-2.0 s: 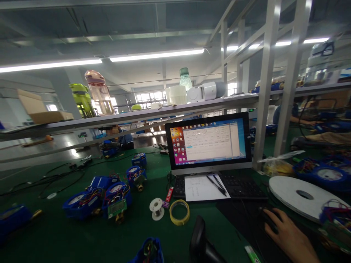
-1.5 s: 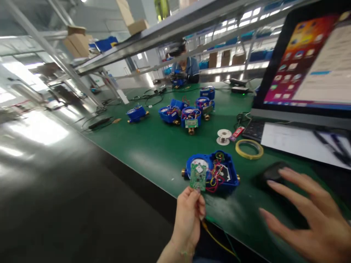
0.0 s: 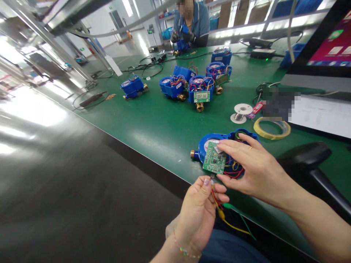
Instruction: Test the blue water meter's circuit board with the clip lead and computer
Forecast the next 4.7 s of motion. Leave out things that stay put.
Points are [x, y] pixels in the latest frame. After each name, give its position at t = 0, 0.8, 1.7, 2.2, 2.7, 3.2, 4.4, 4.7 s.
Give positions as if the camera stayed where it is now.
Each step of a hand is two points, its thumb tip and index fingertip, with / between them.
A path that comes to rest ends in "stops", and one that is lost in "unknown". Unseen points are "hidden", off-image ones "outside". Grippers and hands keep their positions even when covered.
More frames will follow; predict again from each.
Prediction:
yellow and green clip lead: [221, 211] [222, 210] [218, 204] [218, 203] [220, 205] stops
left hand: [213, 177]/[213, 181] [215, 175]/[216, 179] [211, 174]/[214, 177] [213, 172]/[214, 175] stops

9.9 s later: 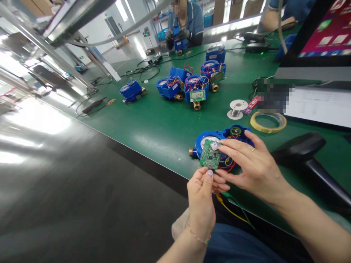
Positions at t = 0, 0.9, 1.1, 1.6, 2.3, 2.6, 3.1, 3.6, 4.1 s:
yellow and green clip lead: [221, 199] [220, 211] [220, 216] [217, 209] [211, 194] [213, 194] [214, 197] [214, 197] [217, 198]
left hand: [212, 169]/[213, 170] [209, 177]/[210, 181] [212, 179]/[215, 188] [217, 180]/[218, 180] [206, 169]/[206, 172] [206, 168]/[206, 170] [209, 168]/[209, 170] [210, 168]/[211, 172] [210, 168]/[212, 172]
right hand: [220, 164]/[219, 149] [220, 177]/[213, 171] [222, 177]/[211, 178] [220, 174]/[214, 179] [214, 162]/[210, 142] [216, 163]/[214, 144] stops

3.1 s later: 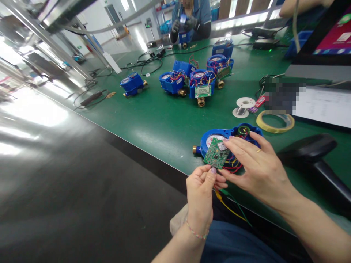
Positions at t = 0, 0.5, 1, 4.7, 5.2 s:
right hand: [225, 162]/[224, 144] [224, 162]/[224, 144] [224, 161]/[224, 144] outside outside

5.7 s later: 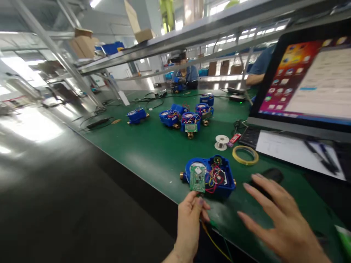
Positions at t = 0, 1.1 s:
left hand: [202, 194]/[203, 194] [195, 183]/[197, 186]

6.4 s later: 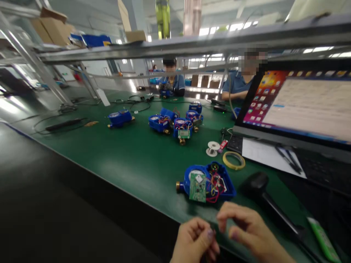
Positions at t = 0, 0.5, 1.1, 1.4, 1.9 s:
right hand: [227, 230]/[221, 228] [204, 197]/[200, 175] [203, 195]/[201, 176] stops

